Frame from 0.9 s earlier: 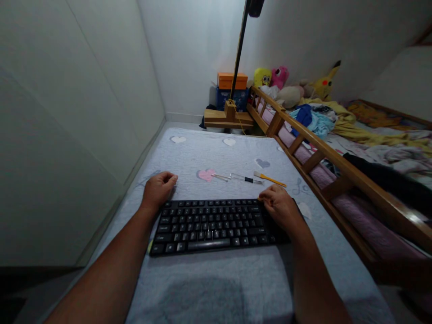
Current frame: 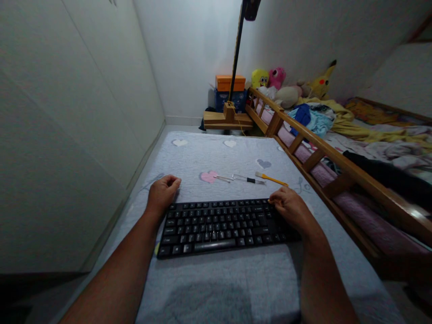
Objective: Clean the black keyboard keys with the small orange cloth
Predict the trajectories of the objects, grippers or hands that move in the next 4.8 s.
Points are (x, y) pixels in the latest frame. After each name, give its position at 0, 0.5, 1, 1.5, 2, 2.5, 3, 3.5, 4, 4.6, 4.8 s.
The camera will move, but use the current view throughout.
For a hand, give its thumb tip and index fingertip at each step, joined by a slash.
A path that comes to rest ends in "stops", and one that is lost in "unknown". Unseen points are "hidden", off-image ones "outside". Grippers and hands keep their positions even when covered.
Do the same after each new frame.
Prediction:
small orange cloth: (271, 201) (272, 200) (244, 205) (239, 210) (255, 210) (265, 210) (261, 208) (230, 212) (247, 210) (252, 206) (237, 209)
right hand: (276, 201)/(269, 202) (278, 201)/(271, 202) (252, 205)/(244, 207) (246, 209)/(240, 212) (261, 208)/(255, 213) (271, 209)/(264, 212) (266, 207)/(259, 210) (235, 209)/(229, 213) (252, 208)/(246, 212) (257, 206)/(251, 208) (242, 209)/(236, 212)

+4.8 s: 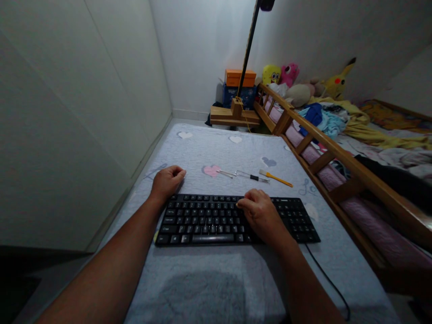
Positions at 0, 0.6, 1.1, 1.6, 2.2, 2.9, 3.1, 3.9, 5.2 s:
small orange cloth: (238, 205) (256, 206) (264, 207) (259, 206) (241, 207) (227, 214) (233, 215) (258, 214) (235, 211)
right hand: (244, 205)/(237, 207) (261, 206)/(255, 209) (271, 206)/(265, 209) (266, 206)/(258, 207) (246, 206)/(240, 209) (232, 212)/(227, 216) (237, 213)/(233, 217) (265, 212)/(258, 215) (240, 211)/(234, 214)

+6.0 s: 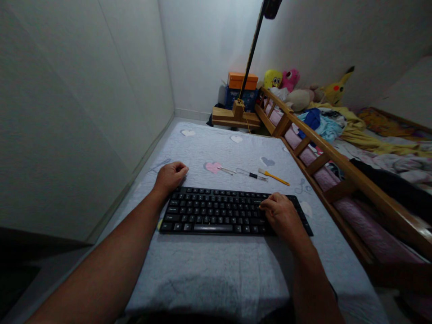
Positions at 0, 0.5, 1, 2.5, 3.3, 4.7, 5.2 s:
small orange cloth: (261, 208) (242, 207) (225, 213) (220, 213) (252, 213) (263, 213) (215, 220)
right hand: (267, 207)/(259, 208) (249, 207)/(242, 208) (231, 212)/(224, 216) (225, 212)/(220, 216) (259, 213)/(252, 214) (269, 214)/(262, 214) (221, 219)/(216, 223)

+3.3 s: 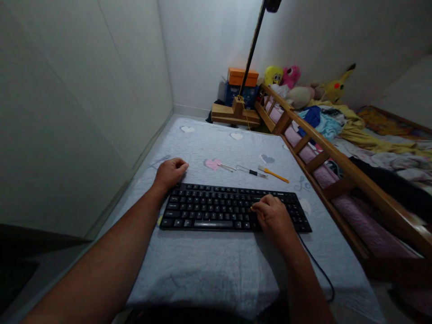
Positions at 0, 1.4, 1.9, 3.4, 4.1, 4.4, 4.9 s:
small orange cloth: (252, 210) (262, 209) (215, 216) (250, 216) (248, 216) (259, 216) (260, 216)
right hand: (259, 210)/(252, 211) (269, 210)/(261, 210) (221, 215)/(216, 219) (256, 217)/(249, 218) (256, 219)/(248, 219) (266, 219)/(258, 218) (266, 218)/(260, 217)

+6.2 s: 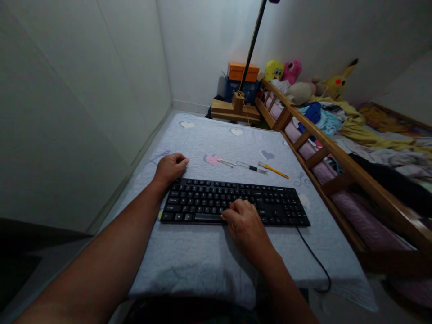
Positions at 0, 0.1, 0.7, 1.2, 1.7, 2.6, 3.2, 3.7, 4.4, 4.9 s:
small orange cloth: (223, 218) (226, 218) (247, 217) (259, 218) (245, 218) (265, 219) (265, 211) (235, 188) (227, 181) (228, 178)
left hand: (188, 162)/(187, 166) (188, 161)/(187, 165) (188, 162)/(187, 165) (188, 162)/(187, 165) (188, 162)/(186, 165) (189, 162)/(187, 165) (193, 161)/(192, 162) (212, 175)/(213, 171) (228, 182)/(222, 184) (229, 181)/(224, 181)
right hand: (229, 217)/(224, 220) (233, 218)/(227, 221) (254, 219)/(247, 219) (265, 218)/(258, 219) (253, 220)/(246, 221) (270, 220)/(264, 220) (269, 212)/(264, 211) (236, 185)/(238, 187) (232, 177)/(233, 182) (230, 182)/(228, 184)

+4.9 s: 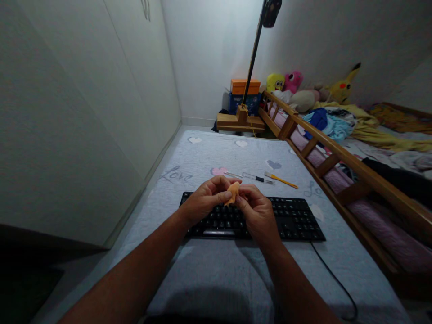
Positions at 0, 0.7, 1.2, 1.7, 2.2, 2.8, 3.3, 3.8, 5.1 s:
small orange cloth: (233, 193) (232, 192) (219, 184) (227, 194) (227, 197) (216, 194) (217, 196) (206, 194) (215, 195)
left hand: (234, 195)/(229, 195) (234, 189)/(233, 191) (223, 185)/(220, 187) (227, 194)/(227, 197) (227, 197)/(229, 200) (213, 194)/(216, 198) (216, 195)/(218, 199) (204, 193)/(206, 198) (215, 193)/(215, 196)
right hand: (235, 196)/(234, 198) (236, 191)/(238, 192) (291, 188)/(291, 188) (308, 191)/(308, 192) (311, 192)/(311, 194) (310, 193)/(309, 195) (305, 192)/(305, 194) stops

